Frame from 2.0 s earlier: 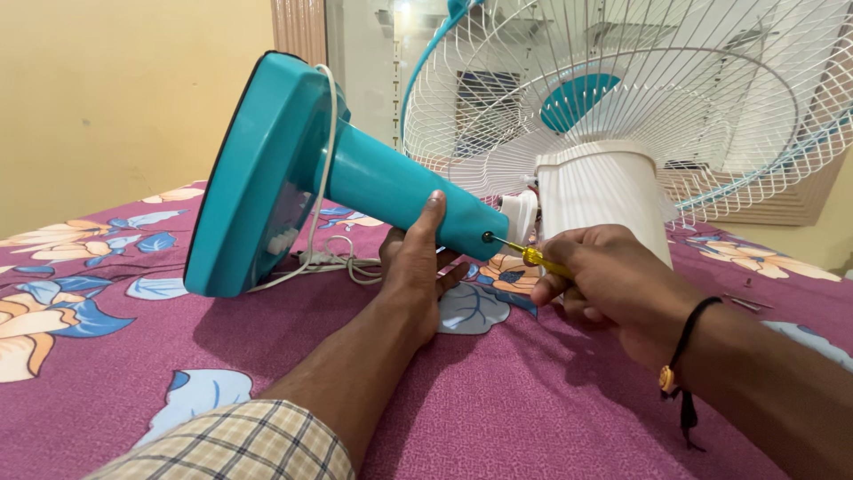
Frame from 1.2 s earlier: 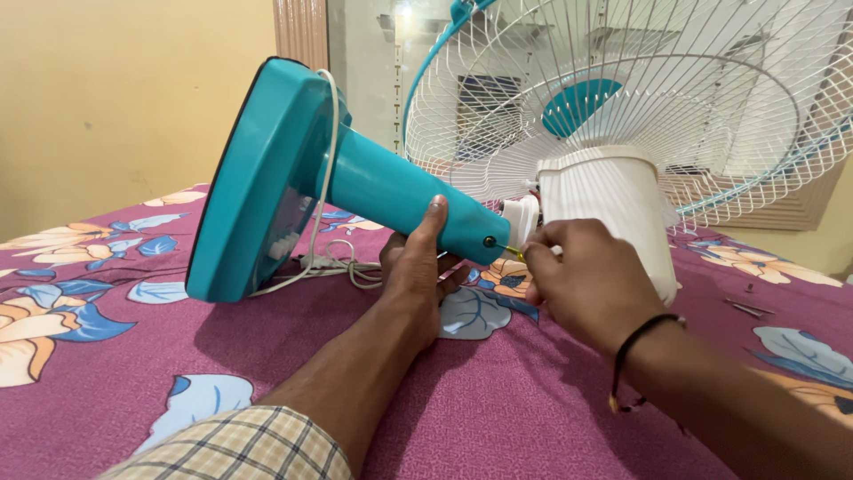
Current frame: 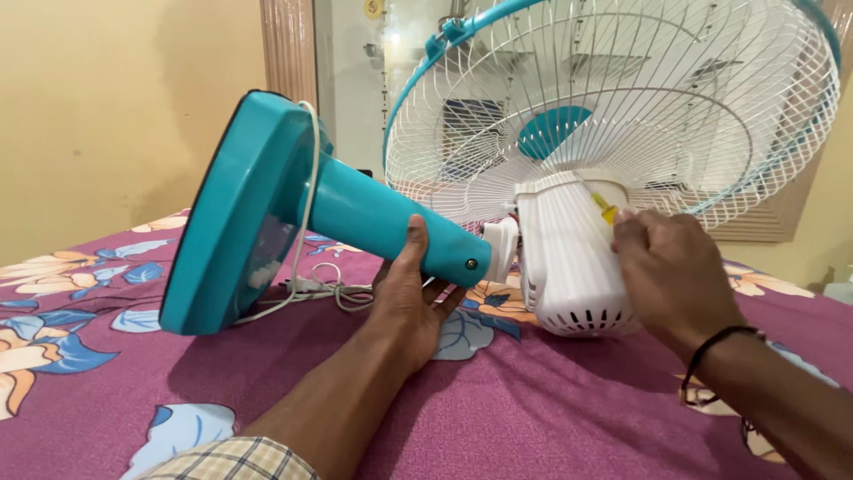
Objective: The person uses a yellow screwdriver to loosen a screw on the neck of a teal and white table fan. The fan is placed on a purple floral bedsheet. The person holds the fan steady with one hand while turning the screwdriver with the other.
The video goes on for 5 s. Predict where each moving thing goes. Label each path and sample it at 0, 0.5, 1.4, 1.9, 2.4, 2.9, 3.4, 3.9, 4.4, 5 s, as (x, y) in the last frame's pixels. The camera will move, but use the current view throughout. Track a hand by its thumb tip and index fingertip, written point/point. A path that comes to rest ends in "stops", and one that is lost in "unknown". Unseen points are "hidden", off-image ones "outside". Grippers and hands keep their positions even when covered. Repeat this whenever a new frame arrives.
yellow screwdriver: (606, 211) (643, 218) (642, 219) (608, 211) (594, 228) (603, 221) (605, 227) (610, 229) (627, 253) (630, 255)
left hand: (417, 222)/(428, 235) (411, 216)/(410, 236) (415, 214)/(413, 256) (378, 215)/(361, 253) (420, 238)/(375, 204) (455, 289)/(462, 217) (423, 263)/(457, 220) (428, 286)/(453, 219) stops
right hand: (622, 211)/(622, 255) (565, 253)/(626, 258) (575, 258)/(633, 272) (591, 218)/(620, 247) (536, 285)/(620, 218) (544, 288)/(618, 245) (542, 286)/(615, 246) (537, 281)/(626, 230) (566, 338)/(638, 242) (566, 307)/(650, 271)

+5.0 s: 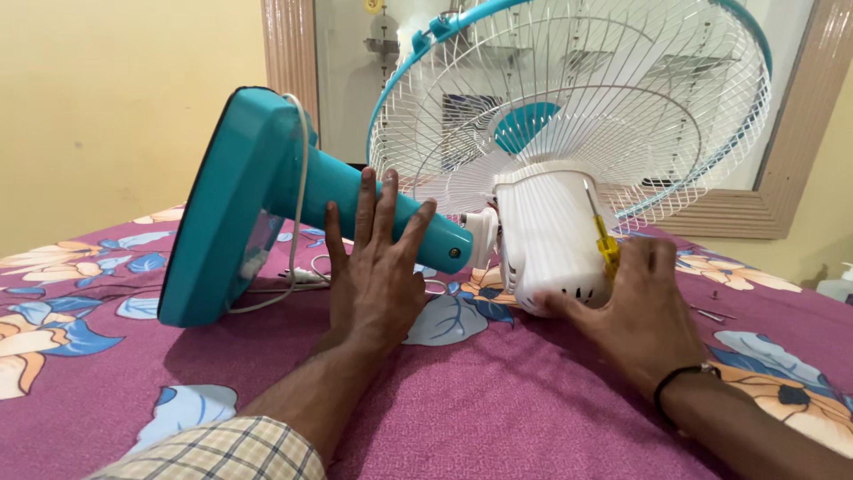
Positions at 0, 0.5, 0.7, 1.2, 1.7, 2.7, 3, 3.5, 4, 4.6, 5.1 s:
yellow screwdriver: (605, 243) (532, 252) (505, 282) (492, 280) (489, 264) (489, 259) (487, 257) (483, 247) (478, 240) (486, 228) (495, 236)
left hand: (405, 274)/(432, 202) (401, 277)/(428, 203) (401, 274)/(426, 203) (398, 245)/(425, 201) (392, 262)/(430, 209) (387, 265)/(413, 220) stops
right hand: (543, 293)/(624, 258) (534, 267)/(548, 289) (512, 286)/(506, 325) (482, 293)/(494, 308) (494, 271)/(491, 288) (494, 254)/(488, 275) (497, 252)/(488, 271) (487, 241)/(495, 246) (486, 235)/(495, 238) (479, 238)/(480, 231) (480, 240)/(495, 234)

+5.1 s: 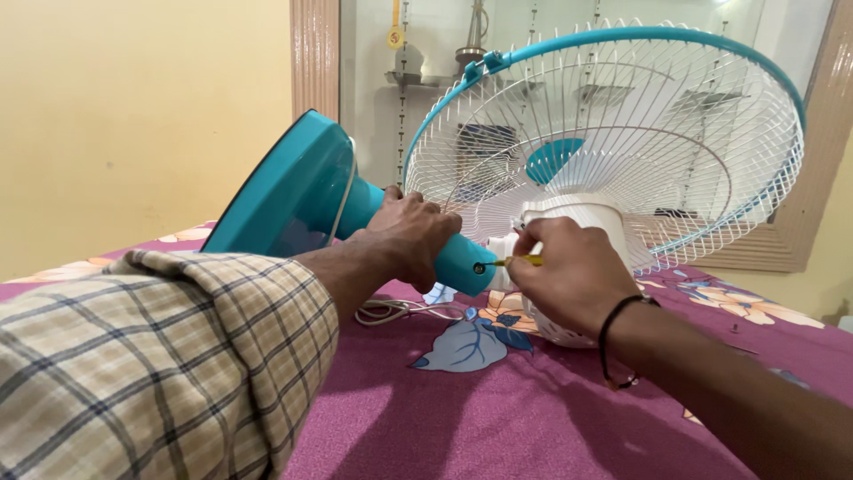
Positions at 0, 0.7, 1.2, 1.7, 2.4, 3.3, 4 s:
yellow screwdriver: (525, 260) (514, 277) (514, 274) (495, 263) (529, 261) (540, 264) (527, 266)
right hand: (511, 264)/(525, 258) (520, 273)/(530, 281) (522, 270)/(531, 283) (500, 260)/(510, 264) (519, 273)/(517, 255) (555, 249)/(557, 282) (543, 251)/(537, 278)

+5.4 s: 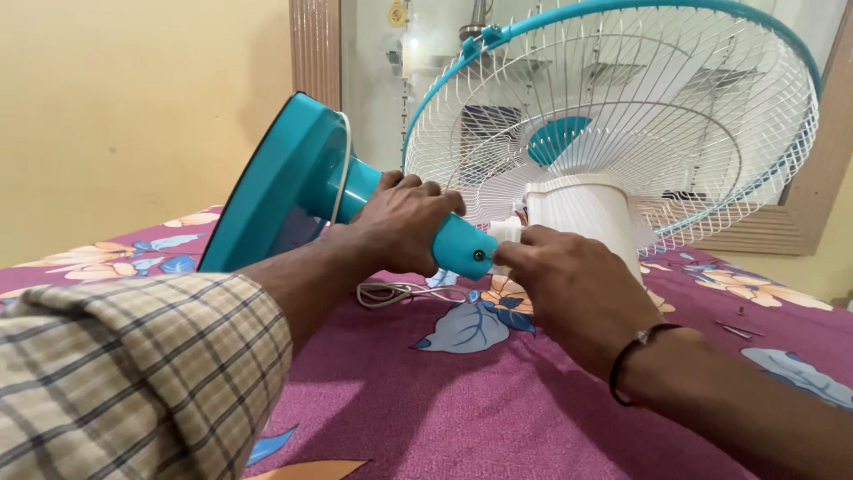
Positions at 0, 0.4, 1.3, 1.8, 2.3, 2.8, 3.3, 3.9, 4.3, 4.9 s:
yellow screwdriver: hidden (535, 266) (539, 272) (527, 267) (524, 265) (523, 266) (529, 254) (536, 240) (531, 273) (525, 263)
left hand: (424, 273)/(457, 212) (404, 251)/(399, 251) (395, 215)/(470, 252) stops
right hand: (530, 281)/(495, 258) (529, 268)/(534, 259) (544, 261)/(539, 279) (534, 251)/(528, 287) (528, 254)/(526, 279) (528, 265)/(527, 278) (533, 280)/(513, 267) (555, 230)/(542, 260) (543, 265)/(540, 293) (533, 263)/(533, 280)

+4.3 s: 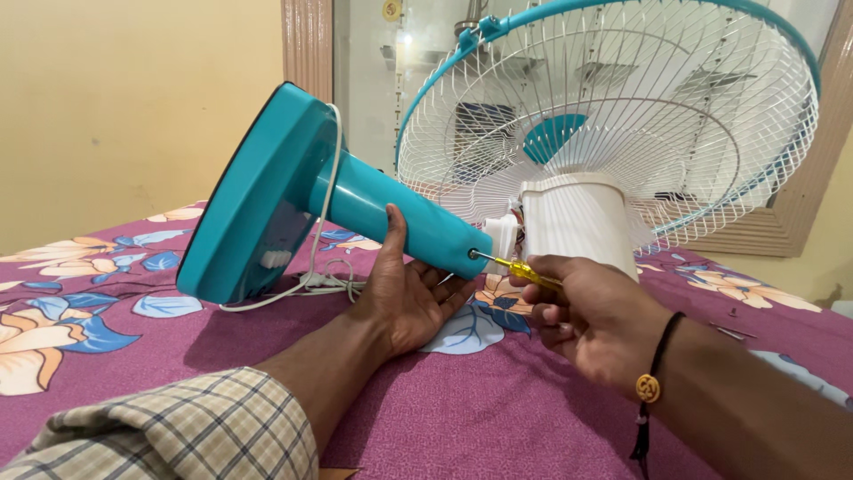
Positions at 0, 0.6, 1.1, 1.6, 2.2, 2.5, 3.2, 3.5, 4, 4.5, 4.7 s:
yellow screwdriver: (522, 271) (516, 261) (526, 252) (537, 243) (518, 272) (518, 273) (518, 273) (515, 255) (517, 260) (518, 265) (518, 271)
right hand: (534, 262)/(531, 291) (525, 260)/(525, 277) (521, 262)/(485, 251) (538, 247)/(538, 238) (529, 259)/(520, 286) (531, 268)/(522, 291) (525, 261)/(524, 298) (505, 245)/(513, 243) (532, 280)/(487, 262) (529, 260)/(521, 279) (528, 267)/(524, 282)

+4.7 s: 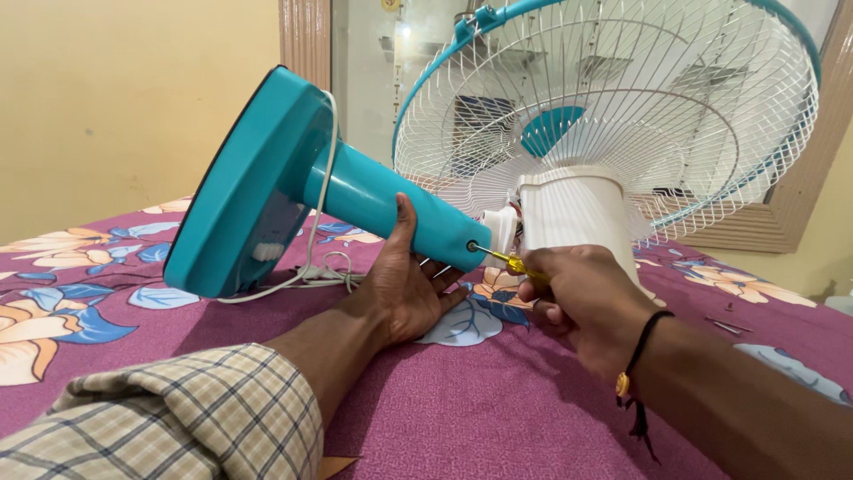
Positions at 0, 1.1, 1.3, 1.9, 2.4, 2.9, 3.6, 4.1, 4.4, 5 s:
yellow screwdriver: (517, 264) (499, 242) (503, 248) (520, 269) (516, 270) (523, 265) (534, 257) (525, 254) stops
right hand: (527, 259)/(523, 274) (515, 252)/(493, 240) (518, 264)/(487, 255) (534, 261)/(528, 282) (524, 263)/(517, 275) (507, 253)/(489, 253) (548, 257)/(546, 279) (539, 244)/(535, 276) (535, 242)/(527, 271) (530, 261)/(483, 247)

